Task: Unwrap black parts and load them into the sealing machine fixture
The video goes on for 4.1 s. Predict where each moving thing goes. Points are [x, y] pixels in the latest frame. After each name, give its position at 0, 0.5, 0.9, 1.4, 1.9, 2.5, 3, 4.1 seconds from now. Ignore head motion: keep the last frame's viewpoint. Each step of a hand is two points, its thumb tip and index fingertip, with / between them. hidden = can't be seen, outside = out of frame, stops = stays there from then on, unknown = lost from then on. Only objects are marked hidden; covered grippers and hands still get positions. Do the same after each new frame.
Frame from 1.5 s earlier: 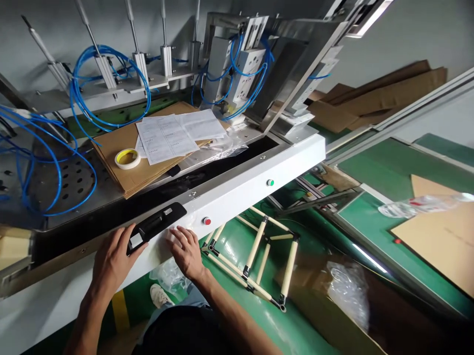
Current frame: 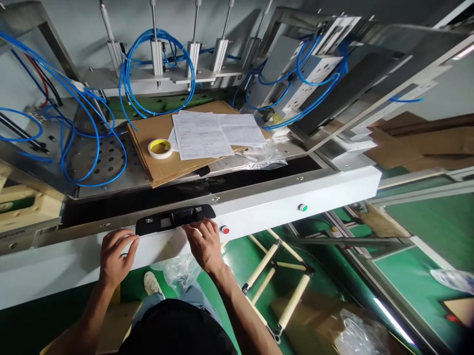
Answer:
long black plastic panel: [176, 219] [172, 218] [179, 215] [185, 222] [182, 220] [177, 215] [177, 224] [164, 295]
left hand: [136, 238]/[138, 237] [134, 225]/[135, 223] [171, 229]/[172, 208] [170, 234]/[172, 216] [171, 232]/[172, 214] [174, 229]/[171, 209] [173, 230]/[171, 216] [160, 348]/[169, 303]
right hand: [189, 229]/[182, 224] [187, 216]/[177, 210] [188, 214]/[178, 201] [184, 238]/[175, 229] [182, 229]/[171, 220] [183, 212]/[175, 205] [185, 220]/[183, 212] unknown

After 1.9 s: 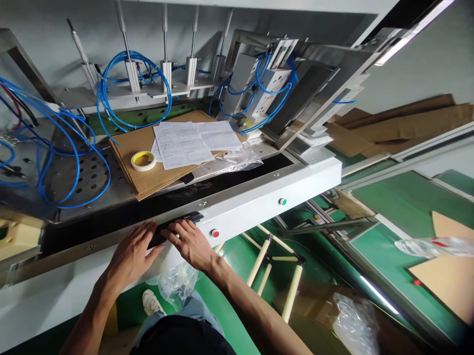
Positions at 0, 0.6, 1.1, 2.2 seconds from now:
long black plastic panel: [169, 229] [163, 225] [164, 233] [156, 311]
left hand: [159, 243]/[158, 224] [161, 240]/[156, 219] [161, 241]/[158, 227] outside/[163, 318]
right hand: [169, 238]/[158, 230] [169, 221]/[161, 215] [171, 228]/[169, 221] unknown

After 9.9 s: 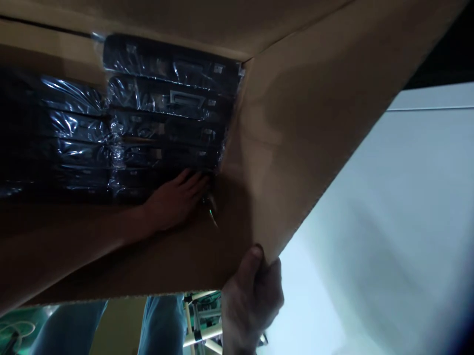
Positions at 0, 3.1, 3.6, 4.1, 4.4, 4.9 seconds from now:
long black panel in clear film: [56, 94] [56, 94] [40, 94] outside hidden hidden
left hand: [195, 203]/[208, 187] outside [13, 61]/[3, 49] unknown

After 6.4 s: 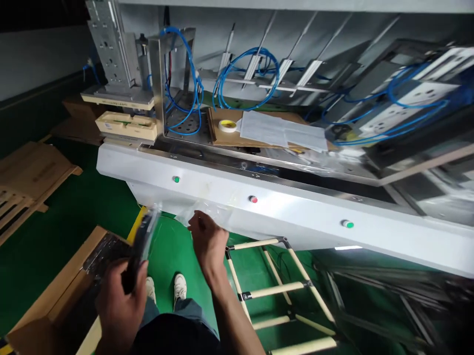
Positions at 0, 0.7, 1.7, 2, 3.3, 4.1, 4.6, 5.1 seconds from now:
long black panel in clear film: [139, 255] [112, 257] [113, 254] [106, 229] [107, 224] [100, 217] [105, 234] [115, 250]
left hand: [144, 263]/[134, 261] [121, 264]/[110, 258] [103, 241]/[111, 239] [93, 231]/[97, 229] [107, 235]/[98, 232] [102, 228]/[89, 227] [98, 216]/[99, 221] [107, 230]/[114, 230]
right hand: [195, 213]/[189, 220] [144, 218]/[142, 221] [106, 253]/[135, 217] [111, 261]/[124, 249] [117, 248]/[125, 248] [120, 251]/[123, 252] [136, 255]/[140, 257] [141, 249]/[148, 230]

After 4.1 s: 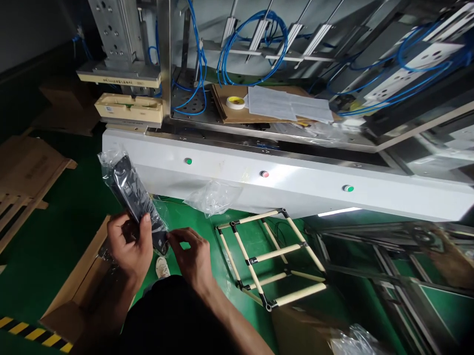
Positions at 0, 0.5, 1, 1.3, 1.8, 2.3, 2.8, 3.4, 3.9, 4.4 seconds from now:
long black panel in clear film: [139, 204] [150, 220] [159, 235] [172, 249] [172, 259] [176, 252] [165, 253] [157, 259] [145, 227] [136, 227]
left hand: [147, 215]/[133, 215] [141, 203]/[137, 209] [149, 216]/[149, 216] [166, 228]/[164, 227] [169, 230]/[168, 232] [168, 227]/[170, 228] [174, 225]/[177, 232] [162, 227]/[173, 238] [151, 206]/[150, 214] [129, 194]/[148, 202]
right hand: [166, 234]/[165, 235] [189, 235]/[187, 237] [191, 230]/[187, 212] [184, 206]/[181, 210] [191, 201]/[190, 197] [208, 190]/[204, 197] [214, 186]/[211, 195] [207, 186]/[204, 195] [219, 206]/[213, 194] [186, 230]/[179, 242]

